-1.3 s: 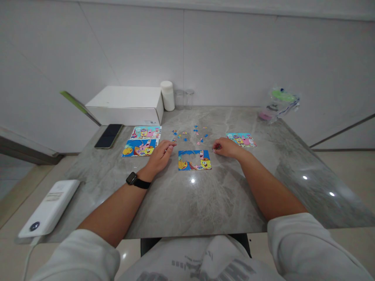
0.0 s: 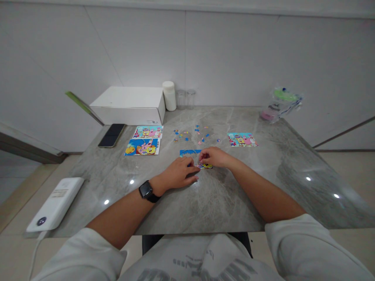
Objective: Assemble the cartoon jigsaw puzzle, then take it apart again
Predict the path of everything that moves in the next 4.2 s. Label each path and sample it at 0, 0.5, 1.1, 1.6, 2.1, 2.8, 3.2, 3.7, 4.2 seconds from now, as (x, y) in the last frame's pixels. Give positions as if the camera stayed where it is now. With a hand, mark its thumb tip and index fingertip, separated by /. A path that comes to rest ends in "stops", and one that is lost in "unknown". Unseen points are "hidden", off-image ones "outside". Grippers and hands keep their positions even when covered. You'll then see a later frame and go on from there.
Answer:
pink jigsaw piece: (200, 161) (200, 161) (199, 158) (200, 158) (200, 158) (211, 150) (217, 148) stops
left hand: (198, 179)/(200, 172) (198, 179)/(200, 172) (198, 179)/(200, 171) (198, 179)/(200, 171) (198, 179)/(200, 172) (198, 179)/(200, 171) (198, 179)/(200, 172) (197, 180)/(200, 172) (186, 160)/(189, 156)
right hand: (203, 162)/(200, 163) (202, 162)/(200, 162) (198, 157)/(200, 162) (196, 155)/(200, 162) (200, 158)/(200, 162) (211, 151)/(210, 150) (218, 150)/(217, 149) (217, 148)/(215, 147) (217, 141)/(216, 141)

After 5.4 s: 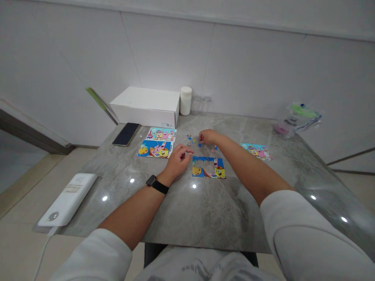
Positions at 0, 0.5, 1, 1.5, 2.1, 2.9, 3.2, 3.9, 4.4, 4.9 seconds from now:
pale pink patterned jigsaw piece: (201, 140) (214, 149) (216, 166) (214, 168) (213, 167) (213, 171) stops
left hand: (190, 154)/(193, 154) (202, 168)/(205, 166) (209, 186)/(213, 181) (210, 188)/(214, 181) (210, 188)/(214, 181) (210, 188)/(214, 181) (210, 188)/(214, 181) (210, 187)/(214, 182) (208, 184)/(212, 180) (202, 173)/(204, 170)
right hand: (203, 144)/(200, 142) (217, 150)/(215, 150) (217, 168)/(215, 169) (216, 170)/(215, 171) (215, 171)/(213, 170) (213, 174)/(212, 172) (215, 172)/(212, 171) (217, 164)/(215, 163) (230, 145)/(229, 146) (227, 152)/(226, 152)

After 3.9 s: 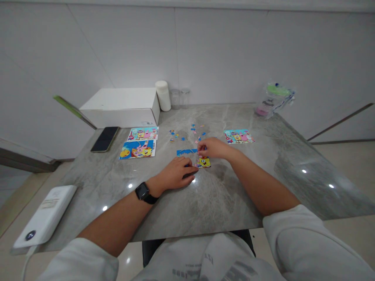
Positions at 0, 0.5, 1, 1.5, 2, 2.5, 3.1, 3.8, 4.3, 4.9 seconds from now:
left hand: (194, 178)/(199, 172) (193, 175)/(197, 171) (186, 165)/(188, 162) (177, 158)/(177, 153) (179, 161)/(180, 155) (175, 153)/(176, 151) (167, 148)/(165, 139) stops
right hand: (200, 154)/(199, 154) (209, 134)/(209, 135) (207, 141)/(207, 141) (214, 135)/(212, 135) (214, 139)/(212, 138) (214, 138)/(213, 137) (207, 138)/(205, 137) (177, 141)/(174, 141) (183, 134)/(181, 133) (181, 134)/(181, 135)

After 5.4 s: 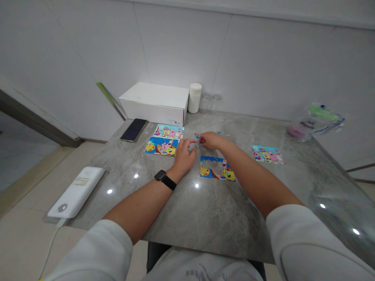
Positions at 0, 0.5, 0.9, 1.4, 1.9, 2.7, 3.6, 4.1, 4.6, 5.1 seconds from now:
yellow and blue jigsaw piece: (202, 141) (209, 145) (216, 154) (208, 161) (206, 163) stops
left hand: (192, 150)/(196, 143) (196, 152)/(200, 148) (200, 163)/(200, 153) (206, 174)/(204, 159) (206, 175)/(205, 162) (206, 175)/(205, 166) (206, 177)/(205, 170) (197, 156)/(198, 154) (193, 151)/(196, 150) (192, 149)/(195, 148)
right hand: (204, 146)/(200, 143) (211, 147)/(209, 146) (214, 156)/(214, 154) (210, 160)/(208, 160) (208, 164)/(206, 164) (207, 164)/(204, 163) (215, 150)/(212, 151) (229, 137)/(227, 137) (236, 150)/(234, 151) (201, 138)/(198, 136)

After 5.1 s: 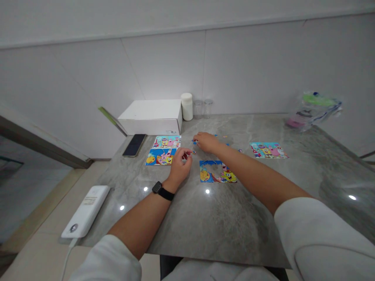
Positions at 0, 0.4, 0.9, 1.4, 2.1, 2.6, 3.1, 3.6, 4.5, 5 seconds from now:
blue jigsaw piece: (195, 142) (194, 142) (194, 142) (195, 145) (206, 154) (212, 162) (208, 164) (207, 164) (206, 165) (204, 166)
left hand: (189, 156)/(191, 154) (190, 157)/(192, 153) (190, 157)/(193, 153) (191, 158)/(194, 154) (196, 160)/(197, 156) (205, 166)/(205, 161) (204, 164)/(204, 166) (202, 164)/(202, 167) (196, 165)/(199, 160) (202, 172)/(203, 166)
right hand: (198, 144)/(195, 142) (197, 144)/(195, 143) (198, 144)/(195, 143) (199, 148)/(195, 146) (207, 156)/(205, 155) (213, 161)/(213, 162) (210, 164)/(208, 163) (210, 165)/(207, 162) (210, 165)/(207, 164) (207, 167)/(205, 167)

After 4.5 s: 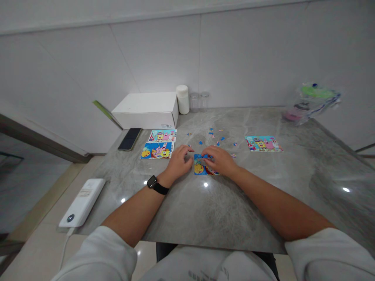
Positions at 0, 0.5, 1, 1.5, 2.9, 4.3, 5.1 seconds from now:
left hand: (190, 159)/(194, 153) (196, 165)/(197, 159) (195, 165)/(198, 161) (195, 165)/(199, 161) (197, 166)/(199, 163) (191, 156)/(194, 154) (191, 156)/(195, 154)
right hand: (204, 159)/(201, 157) (201, 160)/(200, 161) (201, 162)/(199, 162) (203, 162)/(200, 163) (203, 163)/(201, 164) (232, 135)/(228, 131) (225, 145)/(218, 143)

